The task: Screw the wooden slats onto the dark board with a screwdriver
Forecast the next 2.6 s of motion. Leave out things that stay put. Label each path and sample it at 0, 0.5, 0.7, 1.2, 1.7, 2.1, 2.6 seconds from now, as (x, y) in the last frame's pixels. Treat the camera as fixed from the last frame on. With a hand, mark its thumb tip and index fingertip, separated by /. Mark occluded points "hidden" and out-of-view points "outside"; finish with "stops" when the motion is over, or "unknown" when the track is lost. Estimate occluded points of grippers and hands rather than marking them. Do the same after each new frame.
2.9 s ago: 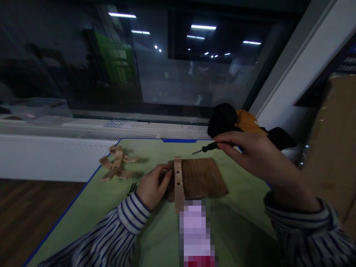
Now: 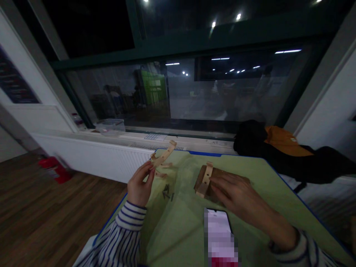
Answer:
dark wooden board: (221, 185) (228, 191) (228, 191) (227, 189) (233, 192) (231, 193) (229, 191)
curved wooden slat: (206, 179) (206, 184) (206, 184) (206, 180) (211, 177) (212, 177) (214, 170)
curved wooden slat: (163, 156) (210, 171) (215, 171) (223, 181) (234, 189) (235, 194) (230, 196)
smartphone with lit screen: (219, 236) (219, 236) (219, 236) (219, 236) (219, 236) (219, 236) (207, 221)
left hand: (154, 171)/(154, 166) (194, 178)/(195, 174) (201, 180)/(204, 178) (205, 200)/(203, 181) (202, 185)/(208, 178) (203, 188)/(201, 179) (207, 183)/(205, 170)
right hand: (215, 189)/(207, 181) (228, 160)/(229, 147) (229, 160)/(228, 153) (230, 168)/(228, 165) (244, 172)/(240, 171) (246, 176)/(244, 172) (244, 183)/(245, 181)

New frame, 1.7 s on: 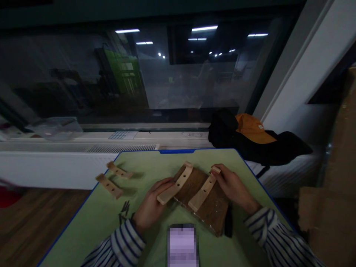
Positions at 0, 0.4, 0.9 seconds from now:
curved wooden slat: (179, 182) (180, 182) (182, 174)
curved wooden slat: (205, 191) (206, 195) (199, 199)
smartphone with lit screen: (182, 247) (182, 247) (172, 241)
left hand: (169, 194)/(176, 184) (169, 198)/(168, 186) (171, 196)/(171, 177)
right hand: (213, 171)/(211, 169) (216, 176)/(215, 170) (213, 184)/(215, 181)

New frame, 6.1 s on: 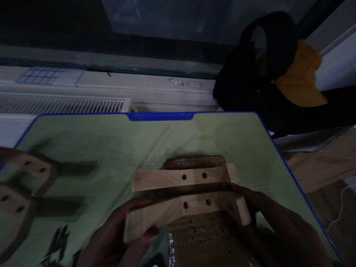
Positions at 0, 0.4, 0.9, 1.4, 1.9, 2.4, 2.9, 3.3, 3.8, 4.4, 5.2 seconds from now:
small dark screw: hidden hidden hidden hidden hidden hidden hidden hidden (82, 246) outside (245, 248)
left hand: (151, 224)/(145, 205) (150, 226)/(144, 203) (152, 227)/(146, 201) (156, 228)/(146, 198) unknown
right hand: (237, 218)/(232, 190) (242, 218)/(234, 188) (243, 217)/(234, 186) (242, 219)/(235, 189) (265, 214)/(276, 203) (308, 247)/(293, 223) outside outside outside outside outside/(244, 237)

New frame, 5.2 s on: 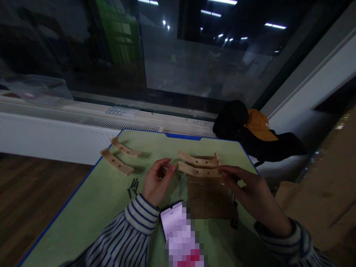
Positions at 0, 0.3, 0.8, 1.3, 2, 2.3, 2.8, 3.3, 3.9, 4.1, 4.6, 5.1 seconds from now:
black-handled screwdriver: (234, 212) (234, 212) (234, 212) (234, 212) (234, 212) (234, 212) (234, 212) (234, 212) (254, 216) (286, 201) (235, 153) (207, 151)
small dark screw: (219, 171) (209, 169) (198, 169) stops
left hand: (175, 166)/(171, 161) (179, 171)/(176, 163) (182, 171)/(179, 164) (182, 173)/(180, 164) (182, 172)/(180, 164) (181, 171)/(180, 163) (181, 170)/(179, 161) (177, 168)/(171, 159) (177, 170)/(171, 159) (173, 163)/(169, 158) (199, 145)/(201, 147) (196, 156)/(201, 159)
right hand: (225, 176)/(219, 169) (213, 169)/(209, 168) (203, 172)/(200, 172) (203, 174)/(199, 173) (202, 173)/(198, 173) (215, 173)/(212, 171) (261, 215)/(249, 212) (250, 224)/(233, 216) (259, 219)/(245, 213) (272, 203)/(268, 185) (231, 160)/(227, 144) (217, 162)/(210, 152)

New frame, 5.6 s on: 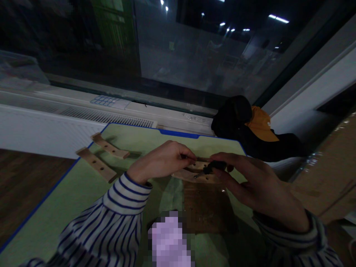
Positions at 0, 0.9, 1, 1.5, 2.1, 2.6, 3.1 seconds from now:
left hand: (192, 161)/(198, 163) (192, 161)/(198, 163) (192, 161)/(198, 164) (193, 163)/(199, 165) (201, 172)/(204, 171) (205, 174)/(204, 170) (206, 171)/(204, 172)

